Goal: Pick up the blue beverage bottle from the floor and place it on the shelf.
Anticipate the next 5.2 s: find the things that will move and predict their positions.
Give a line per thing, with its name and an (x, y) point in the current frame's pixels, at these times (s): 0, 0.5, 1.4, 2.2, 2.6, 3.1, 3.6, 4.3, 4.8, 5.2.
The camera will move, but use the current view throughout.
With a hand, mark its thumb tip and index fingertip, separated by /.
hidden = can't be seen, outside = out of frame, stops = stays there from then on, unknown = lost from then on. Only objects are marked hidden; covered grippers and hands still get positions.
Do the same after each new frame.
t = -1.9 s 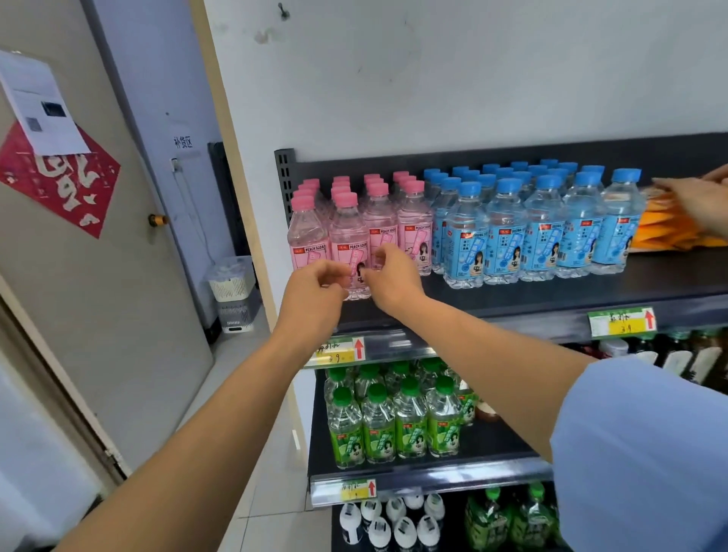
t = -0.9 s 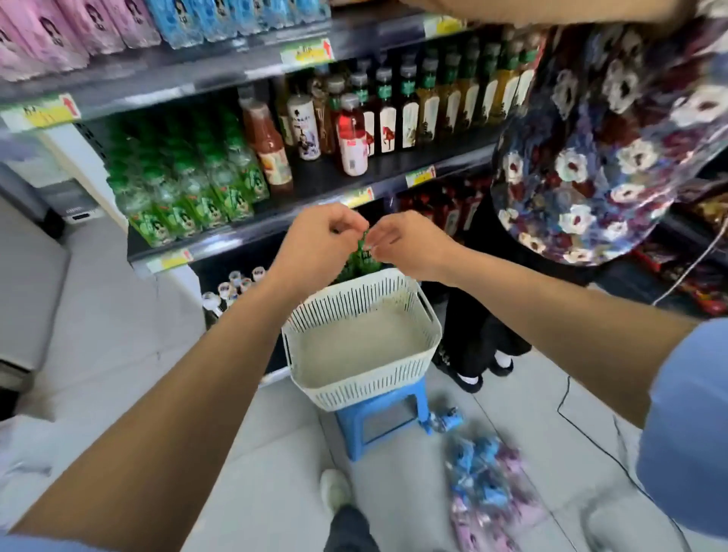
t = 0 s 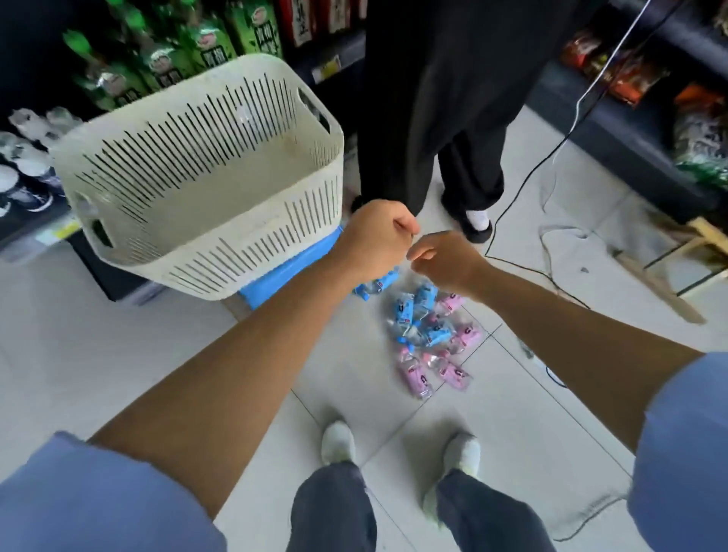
blue-label water bottle: (404, 311) (404, 311) (404, 311) (407, 280) (420, 282) (412, 285) (412, 293) (439, 163) hidden hidden
blue-label water bottle: (380, 281) (380, 281) (380, 281) (380, 281) (389, 278) (380, 305) (377, 313) (372, 211) hidden hidden
left hand: (401, 228)/(420, 230) (386, 317)/(397, 318) (373, 300)/(381, 301) (379, 292)/(382, 292) (388, 280)/(377, 278) (383, 305)/(377, 295) (387, 318)/(380, 315) (393, 223)/(364, 198) unknown
right hand: (421, 260)/(406, 261) (419, 323)/(412, 318) (397, 325)/(390, 317) (402, 283)/(410, 276) (415, 282)/(423, 276) (405, 286)/(413, 280) (407, 294)/(412, 288) (426, 175)/(436, 158) unknown

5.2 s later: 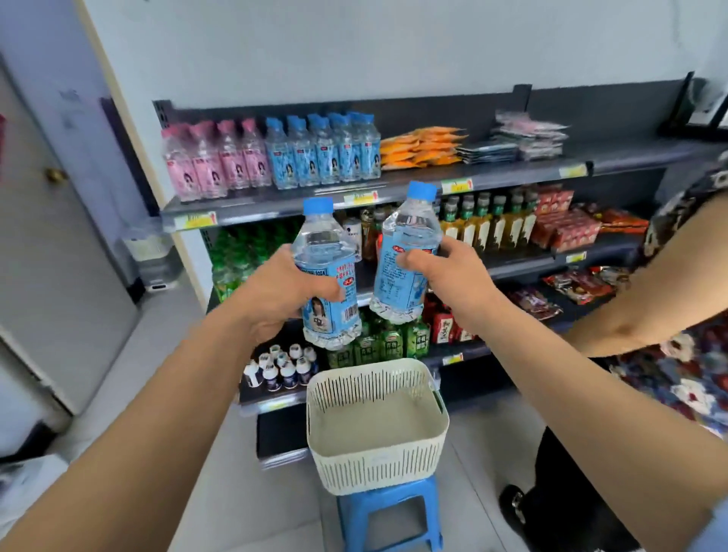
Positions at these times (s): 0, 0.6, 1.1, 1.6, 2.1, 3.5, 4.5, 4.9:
blue-label water bottle: (406, 255) (328, 218) (339, 158) (366, 113) (361, 116) (289, 160) (280, 157) (280, 157)
blue-label water bottle: (326, 274) (239, 234) (274, 234) (298, 216) (298, 199) (263, 206) (286, 216) (304, 229)
left hand: (341, 301)/(352, 270) (261, 258)/(266, 223) (285, 257)/(290, 225) (308, 235)/(302, 205) (306, 216)/(300, 190) (272, 218)/(263, 195) (295, 226)/(295, 203) (322, 230)/(306, 211)
right hand: (398, 256)/(399, 243) (322, 218)/(323, 208) (333, 159)/(341, 155) (358, 99)/(361, 105) (344, 102)/(351, 103) (277, 160)/(294, 154) (264, 158)/(271, 180) (284, 196)/(309, 197)

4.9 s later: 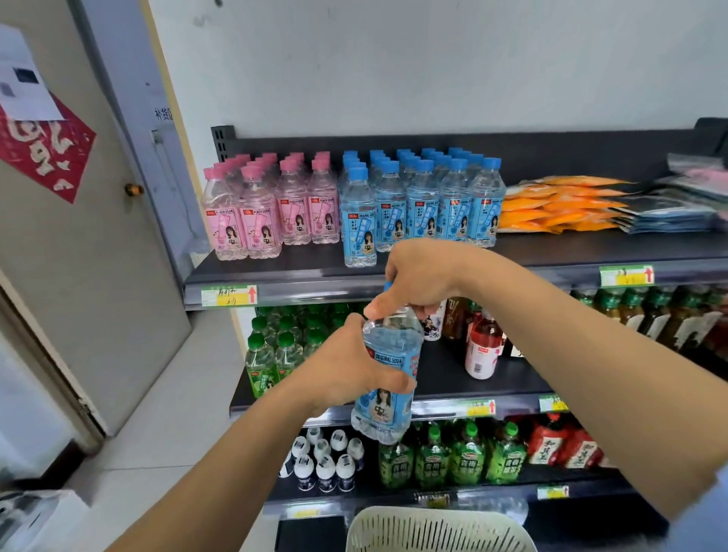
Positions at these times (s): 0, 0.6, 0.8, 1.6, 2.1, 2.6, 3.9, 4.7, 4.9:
blue-label water bottle: (388, 366) (403, 276) (410, 252) (394, 217) stops
left hand: (424, 390)/(392, 323) (419, 298)/(397, 270) (430, 276)/(395, 247) (369, 315)/(371, 300) (393, 327)/(398, 318) (462, 421)/(467, 412) outside outside outside
right hand: (361, 308)/(401, 307) (388, 258)/(395, 247) (390, 242)/(405, 220) (380, 210)/(416, 185) (406, 219)/(404, 223) (475, 407)/(474, 378) outside outside outside

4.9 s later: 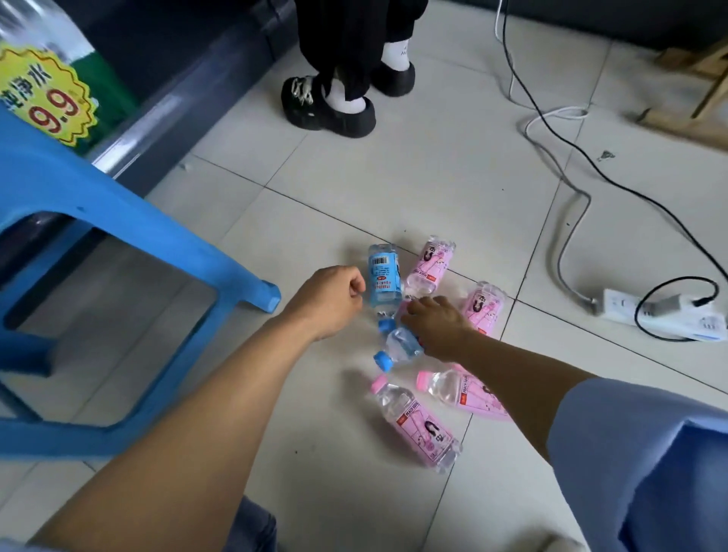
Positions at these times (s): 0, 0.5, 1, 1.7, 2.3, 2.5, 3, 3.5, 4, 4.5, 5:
blue-label water bottle: (412, 338) (447, 233) (430, 237) outside hidden hidden hidden hidden hidden hidden hidden
blue-label water bottle: (384, 282) (385, 284) (379, 304) (303, 167) hidden hidden hidden hidden hidden hidden hidden
left hand: (355, 291)/(362, 291) (386, 294)/(392, 270) (363, 320)/(379, 296) (283, 192)/(259, 137) unknown
right hand: (422, 336)/(400, 309) (431, 254)/(450, 236) (416, 255)/(433, 240) (337, 3)/outside unknown

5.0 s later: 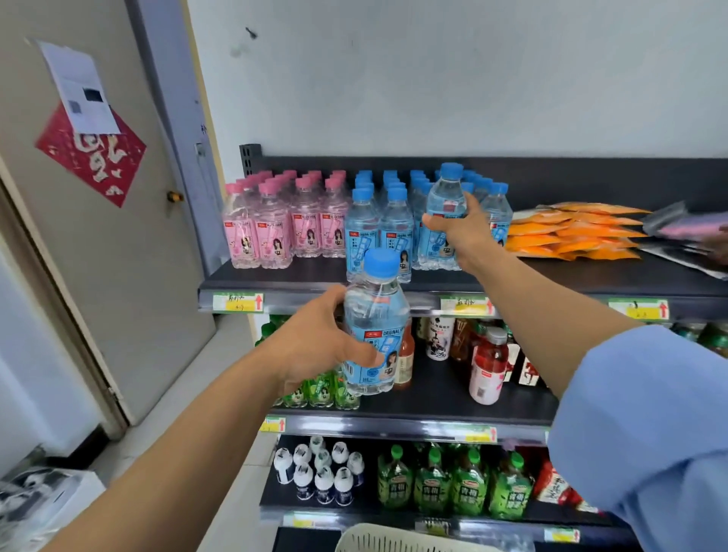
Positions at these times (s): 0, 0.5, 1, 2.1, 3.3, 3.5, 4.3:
blue-label water bottle: (442, 219) (430, 237) stops
blue-label water bottle: (374, 323) (370, 313) (382, 321) (430, 319) (509, 230) (493, 219) (466, 236)
left hand: (379, 366)/(378, 305) (374, 357)/(376, 302) (384, 361)/(386, 307) (437, 350)/(441, 312) (449, 335)/(453, 327) (446, 324)/(450, 317) (432, 319)/(436, 311)
right hand: (420, 218)/(450, 193) (411, 235)/(446, 213) (431, 254)/(451, 248) (400, 271)/(412, 262) (502, 170)/(508, 178) (480, 175)/(487, 175) (453, 237)/(481, 224)

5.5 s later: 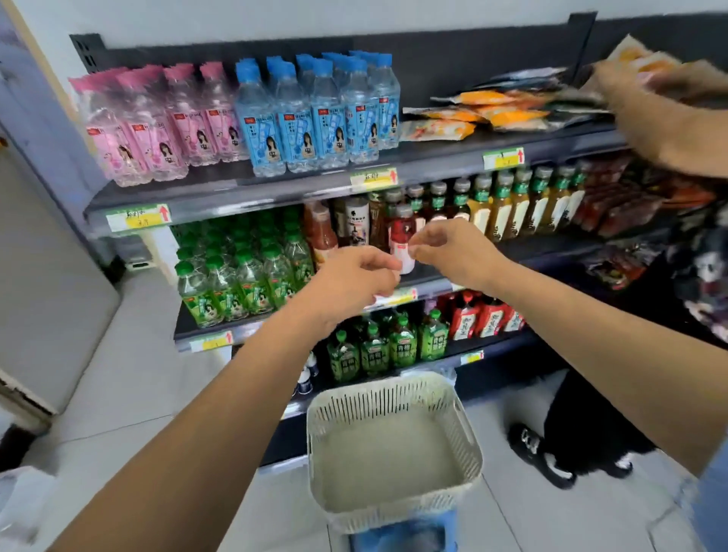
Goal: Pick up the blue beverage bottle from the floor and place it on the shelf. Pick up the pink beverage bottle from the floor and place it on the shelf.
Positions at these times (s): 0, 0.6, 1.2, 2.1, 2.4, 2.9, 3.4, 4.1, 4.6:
left hand: (399, 276)/(405, 272) outside outside outside outside outside outside outside outside
right hand: (407, 244)/(407, 249) outside/(579, 549) outside outside outside outside outside outside outside

